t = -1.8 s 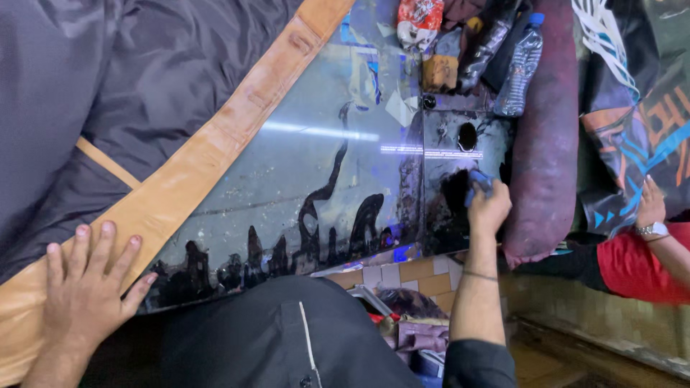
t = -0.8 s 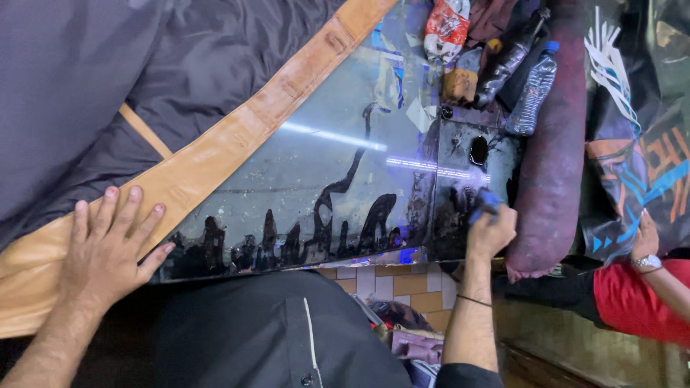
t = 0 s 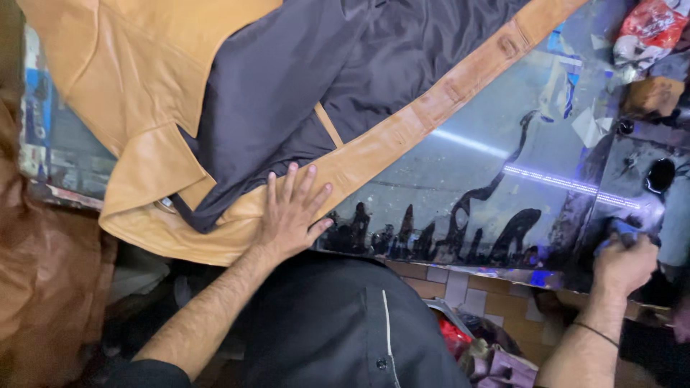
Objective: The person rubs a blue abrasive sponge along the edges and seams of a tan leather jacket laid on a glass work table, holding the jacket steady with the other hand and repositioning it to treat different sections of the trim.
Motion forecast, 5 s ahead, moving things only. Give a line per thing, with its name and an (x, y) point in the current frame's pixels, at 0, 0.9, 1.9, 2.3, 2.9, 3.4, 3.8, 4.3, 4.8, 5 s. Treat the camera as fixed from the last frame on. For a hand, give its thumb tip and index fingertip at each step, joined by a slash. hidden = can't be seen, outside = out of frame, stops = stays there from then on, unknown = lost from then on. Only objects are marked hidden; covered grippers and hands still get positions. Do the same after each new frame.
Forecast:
blue and black sponge pad: (622, 234) (392, 217) (416, 151) (376, 164) (328, 200) (310, 219) (349, 194) (321, 231) (312, 227) (304, 224)
tan leather jacket with dark lining: (275, 92) (281, 63) (281, 63) (282, 65) (260, 90) (264, 83) (252, 111) (247, 120) (247, 117) (241, 117)
left hand: (331, 223)/(330, 184) (371, 118)/(363, 112) (363, 126)/(352, 122) (365, 127)/(354, 122) (311, 146)/(345, 134) (286, 227)/(301, 180) (281, 260)/(291, 195) (277, 262)/(287, 197) (275, 261)/(285, 195) (275, 256)/(279, 192)
right hand: (619, 234)/(630, 240) (393, 219)/(405, 209) (392, 169)/(397, 152) (394, 172)/(391, 153) (339, 206)/(335, 187) (335, 219)/(329, 200) (336, 217)/(330, 199) (317, 250)/(309, 229) (329, 230)/(322, 215) (337, 221)/(329, 206)

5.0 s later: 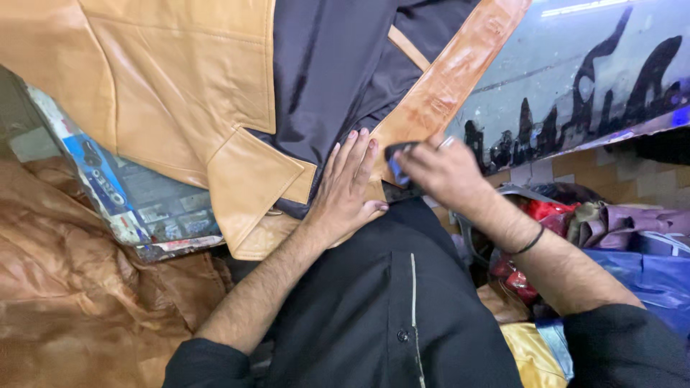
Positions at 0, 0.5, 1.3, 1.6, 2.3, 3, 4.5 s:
blue and black sponge pad: (399, 163) (390, 152) (397, 143) (337, 193) (334, 207) (375, 171) (365, 149)
tan leather jacket with dark lining: (286, 75) (289, 84) (311, 59) (304, 72) (300, 74) (273, 67) (248, 50)
left hand: (384, 207)/(371, 142) (340, 211)/(331, 168) (315, 200)/(307, 179) (314, 200)/(308, 180) (311, 199)/(306, 182) (343, 156)/(334, 128) (325, 150)/(310, 132)
right hand: (434, 144)/(420, 131) (403, 170)/(386, 152) (398, 140)/(397, 120) (365, 187)/(338, 179) (356, 201)/(330, 192) (402, 166)/(387, 153) (373, 152)/(366, 143)

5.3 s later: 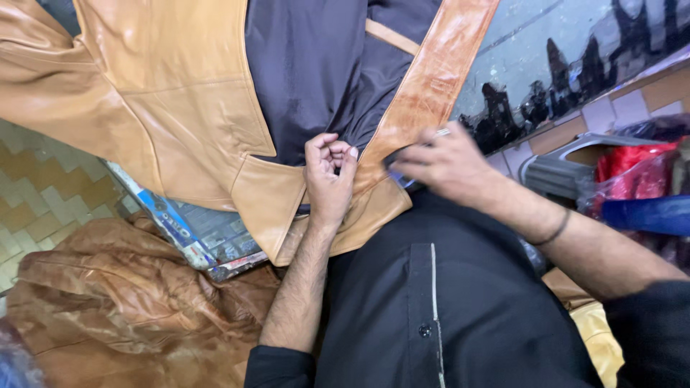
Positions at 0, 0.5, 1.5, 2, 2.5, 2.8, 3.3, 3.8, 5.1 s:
blue and black sponge pad: (397, 170) (432, 64) (409, 167) (369, 168) (429, 101) (519, 34) (446, 21) hidden outside
tan leather jacket with dark lining: (259, 86) (260, 76) (261, 11) outside outside outside outside outside outside
left hand: (354, 151)/(336, 137) (353, 151)/(332, 138) (300, 139)/(283, 131) (244, 107)/(214, 93) (107, 147)/(150, 166) (144, 146)/(179, 154) (201, 69)/(229, 71) outside (371, 109)/(372, 87)
right hand: (420, 169)/(400, 158) (433, 81)/(428, 71) (415, 160)/(401, 155) (370, 157)/(362, 150) (431, 87)/(416, 75) (539, 1)/outside outside unknown

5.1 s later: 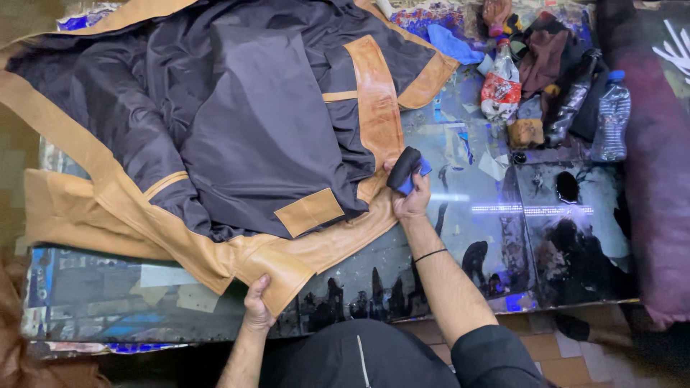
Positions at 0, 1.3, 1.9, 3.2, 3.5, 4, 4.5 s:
blue and black sponge pad: (408, 171) (407, 172) (413, 173) (386, 249) (374, 257) (379, 257) (370, 272)
tan leather jacket with dark lining: (237, 140) (298, 137) (252, 194) (220, 183) (227, 165) (227, 170) (226, 180)
right hand: (416, 167)/(405, 152) (412, 163)/(413, 154) (424, 165)/(422, 156) (396, 255)/(391, 237) (385, 255)/(377, 241) (388, 258)/(385, 244) (370, 268)/(374, 260)

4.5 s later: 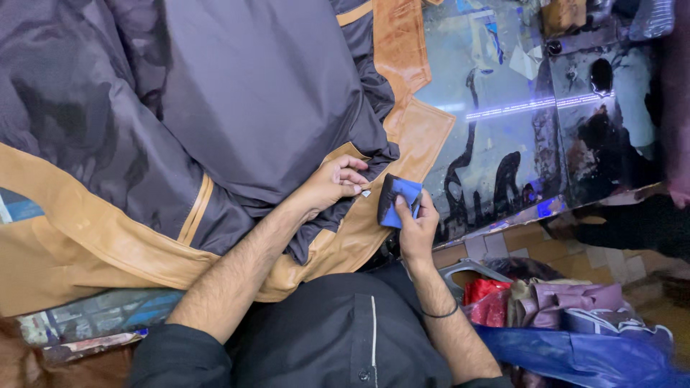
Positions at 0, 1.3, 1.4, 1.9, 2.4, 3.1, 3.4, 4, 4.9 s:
blue and black sponge pad: (399, 202) (394, 187) (368, 219) (369, 228) (414, 208) (405, 222) (407, 219) (401, 174) (394, 180)
tan leather jacket with dark lining: (210, 124) (213, 143) (211, 142) (215, 136) (218, 138) (216, 146) stops
left hand: (358, 189)/(366, 168) (353, 154)/(378, 151) (350, 153)/(378, 150) (354, 154)/(380, 155) (385, 166)/(386, 176) (351, 148)/(379, 148) (334, 139)/(373, 140) (320, 127)/(371, 134) (337, 139)/(373, 142)
right hand: (399, 198)/(402, 188) (392, 197)/(394, 181) (381, 221)/(376, 201) (387, 228)/(383, 211) (428, 208)/(416, 195) (416, 222)/(409, 204) (410, 216)/(416, 201) (397, 191)/(377, 180) (412, 184)/(395, 171)

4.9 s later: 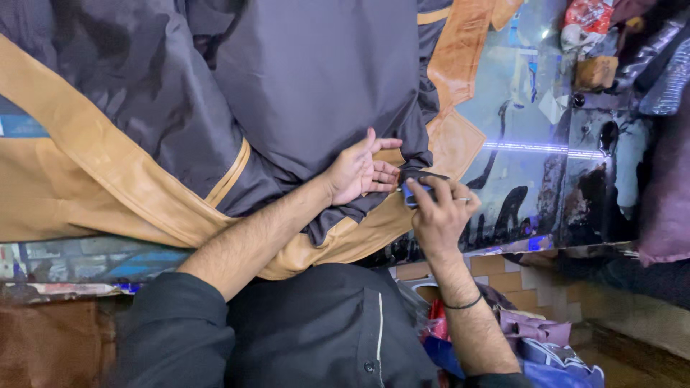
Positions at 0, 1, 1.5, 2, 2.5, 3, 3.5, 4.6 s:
blue and black sponge pad: (418, 189) (472, 119) (460, 116) (456, 116) (618, 205) (623, 156) (603, 180) (595, 200)
tan leather jacket with dark lining: (248, 113) (283, 76) (295, 80) (320, 75) (362, 121) (372, 131) (371, 133) (344, 143)
left hand: (373, 136)/(402, 148) (402, 144)/(386, 133) (390, 115)/(390, 100) (433, 152)/(438, 135) (433, 185)/(437, 152) (440, 186)/(445, 151) (442, 185)/(446, 151) (447, 184)/(451, 150)
right hand: (434, 197)/(423, 181) (484, 118)/(489, 105) (470, 115)/(472, 103) (466, 118)/(465, 105) (607, 203)/(620, 194) (626, 155)/(638, 151) (617, 184)/(628, 176) (603, 215)/(605, 204)

